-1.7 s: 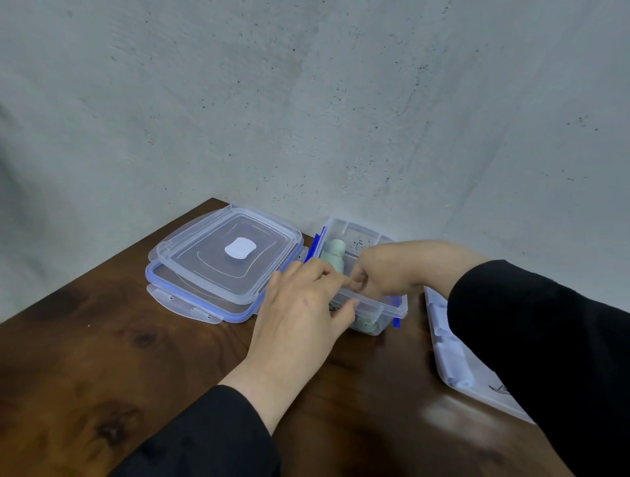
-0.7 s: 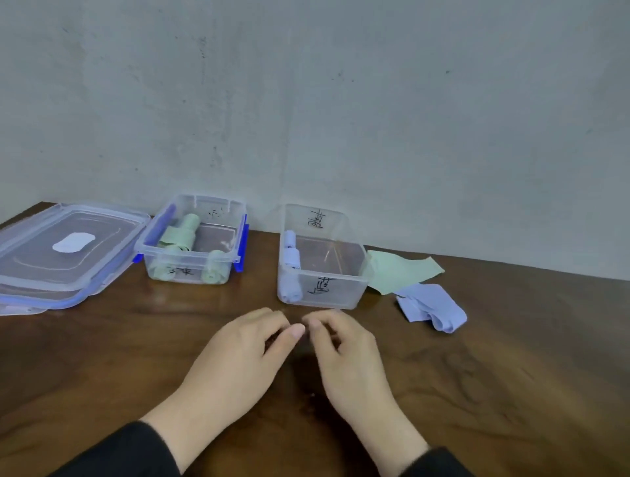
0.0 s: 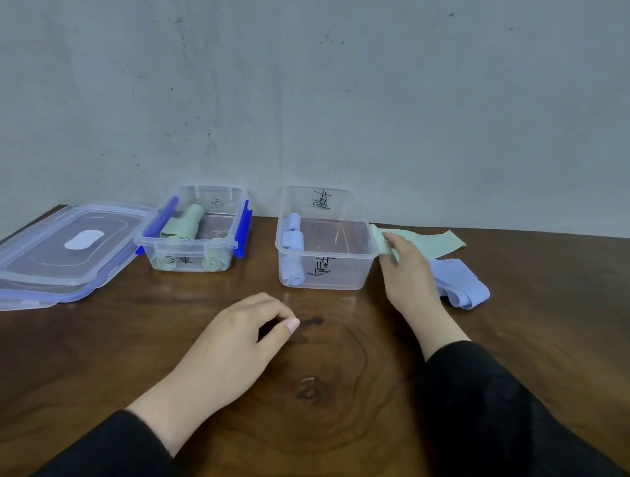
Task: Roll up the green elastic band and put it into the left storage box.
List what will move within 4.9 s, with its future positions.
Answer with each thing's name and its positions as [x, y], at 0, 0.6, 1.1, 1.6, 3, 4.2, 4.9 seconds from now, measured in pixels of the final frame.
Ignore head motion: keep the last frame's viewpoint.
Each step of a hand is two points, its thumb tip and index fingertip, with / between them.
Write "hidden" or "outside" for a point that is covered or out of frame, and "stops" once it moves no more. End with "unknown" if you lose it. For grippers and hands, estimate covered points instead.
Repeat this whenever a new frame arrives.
green 30 lb elastic band: [423, 243] [486, 223] [311, 376] [196, 384] [230, 406] [225, 424] [224, 416]
left hand: [295, 319]/[295, 331] [289, 318]/[298, 325] [285, 373]/[327, 376] [191, 350]/[213, 336] [226, 361]/[238, 332] outside outside
right hand: [387, 252]/[388, 231] [533, 248]/[522, 237] [366, 259]/[365, 273] [314, 328]/[315, 301] [232, 411]/[243, 409] outside outside

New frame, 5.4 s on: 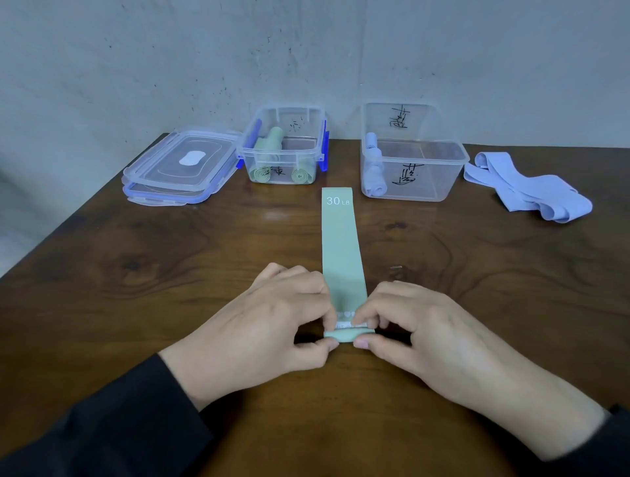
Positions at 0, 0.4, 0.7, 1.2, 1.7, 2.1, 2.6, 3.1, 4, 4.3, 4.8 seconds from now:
green 30 lb elastic band: [344, 268] [342, 264] [342, 261] [342, 257] [342, 250] [343, 254] [342, 251] stops
left hand: [339, 342]/[332, 337] [338, 330]/[334, 328] [339, 322]/[336, 324] [339, 320]/[336, 315] [337, 304]/[338, 297] [329, 254]/[348, 254] [335, 239]/[350, 245] [335, 240]/[347, 245] [337, 239]/[338, 238] [337, 239]/[338, 238] [336, 234]/[344, 223]
right hand: [355, 343]/[349, 333] [357, 323]/[347, 326] [355, 320]/[348, 323] [357, 313]/[346, 310] [352, 304]/[345, 300] [346, 298]/[339, 289] [343, 287]/[335, 279] [343, 282]/[334, 273] [341, 281]/[330, 269] [338, 278]/[331, 262] [342, 266]/[331, 259]

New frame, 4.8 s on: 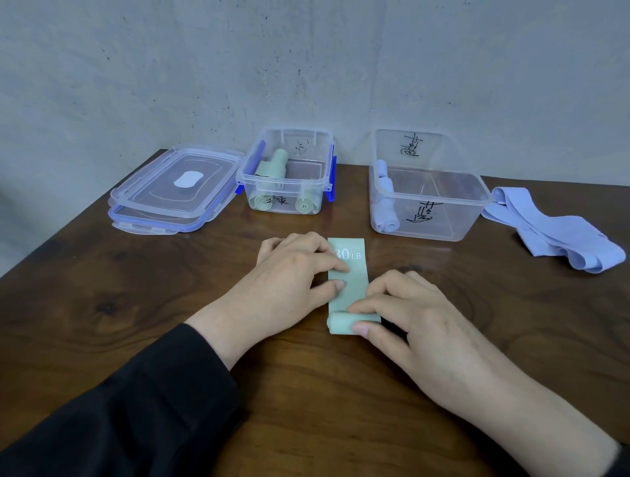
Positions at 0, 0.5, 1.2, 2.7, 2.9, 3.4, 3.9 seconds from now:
green 30 lb elastic band: [351, 296] [350, 301] [346, 301] [337, 284] [339, 278] [339, 257] [338, 269]
left hand: [344, 279]/[353, 264] [344, 275]/[348, 264] [337, 270]/[342, 268] [324, 251]/[334, 263] [318, 241]/[328, 248] [341, 262]/[342, 231] [339, 277]/[352, 249]
right hand: [353, 326]/[339, 311] [351, 331]/[342, 319] [344, 327]/[336, 302] [351, 289]/[343, 279] [350, 277]/[340, 271] [344, 268]/[337, 249] [337, 281]/[336, 268]

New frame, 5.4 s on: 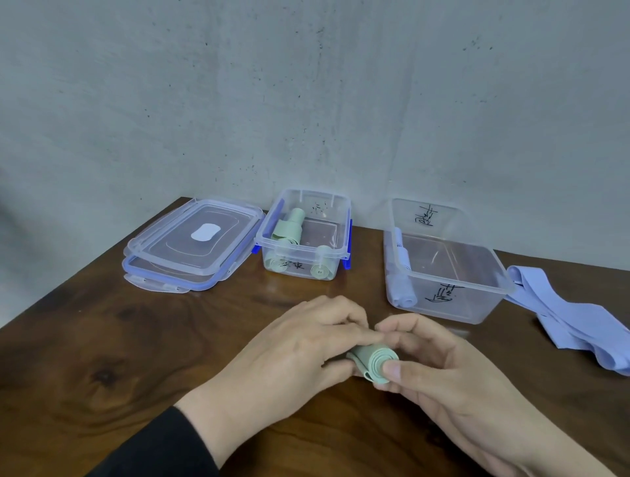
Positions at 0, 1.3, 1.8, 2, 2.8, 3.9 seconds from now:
green 30 lb elastic band: [373, 361] [328, 246] [333, 250] [337, 253] [335, 250] [329, 237]
left hand: [361, 363]/[385, 335] [295, 256]/[293, 249] [296, 255]/[294, 247] [295, 255]/[294, 249] [290, 251]/[295, 238] [307, 245]/[312, 276]
right hand: [384, 376]/[373, 340] [315, 247]/[318, 236] [320, 236]/[324, 237] [321, 240]/[323, 239] [312, 236]/[327, 238] [316, 265]/[303, 273]

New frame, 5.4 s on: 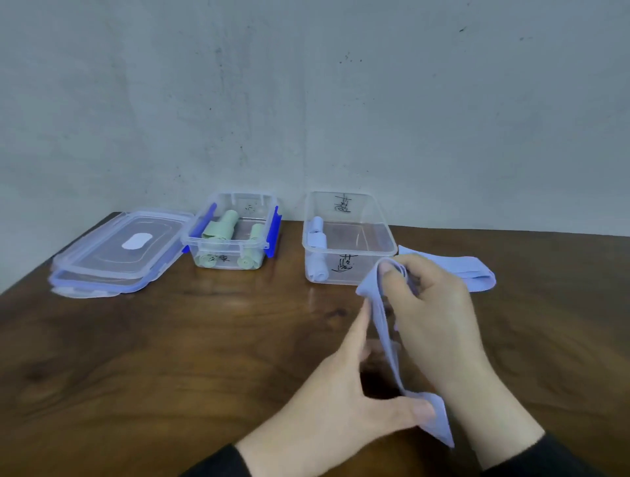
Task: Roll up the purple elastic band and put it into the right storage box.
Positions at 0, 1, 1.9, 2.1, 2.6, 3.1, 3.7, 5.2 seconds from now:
purple 20 lb elastic band: [391, 349] [299, 335] [252, 358] [261, 387] [282, 380] [285, 380] [275, 380] [276, 386]
left hand: [426, 402]/[396, 287] [197, 291]/[200, 284] [232, 334]/[231, 339] [243, 356]/[255, 366] [264, 361]/[280, 318] [276, 335]/[279, 321] outside outside/[262, 473]
right hand: [385, 268]/[377, 285] [384, 327]/[383, 324] [329, 340]/[330, 340] [303, 351]/[300, 331] [280, 335]/[281, 294] [292, 340]/[297, 341] outside outside/[287, 468]

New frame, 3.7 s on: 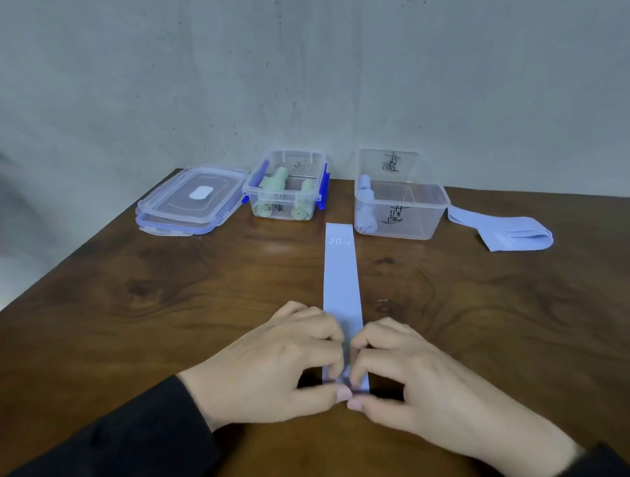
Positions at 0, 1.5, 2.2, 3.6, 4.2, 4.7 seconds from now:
purple 20 lb elastic band: [343, 300] [342, 306] [341, 300] [341, 289] [341, 283] [342, 279]
left hand: [349, 386]/[329, 382] [335, 380]/[329, 375] [335, 365]/[333, 362] [334, 340]/[335, 339] [334, 334]/[333, 325] [335, 325]/[337, 315]
right hand: [349, 406]/[357, 396] [353, 383]/[348, 375] [353, 366]/[348, 364] [352, 344]/[346, 337] [351, 328]/[343, 322] [348, 322]/[342, 314]

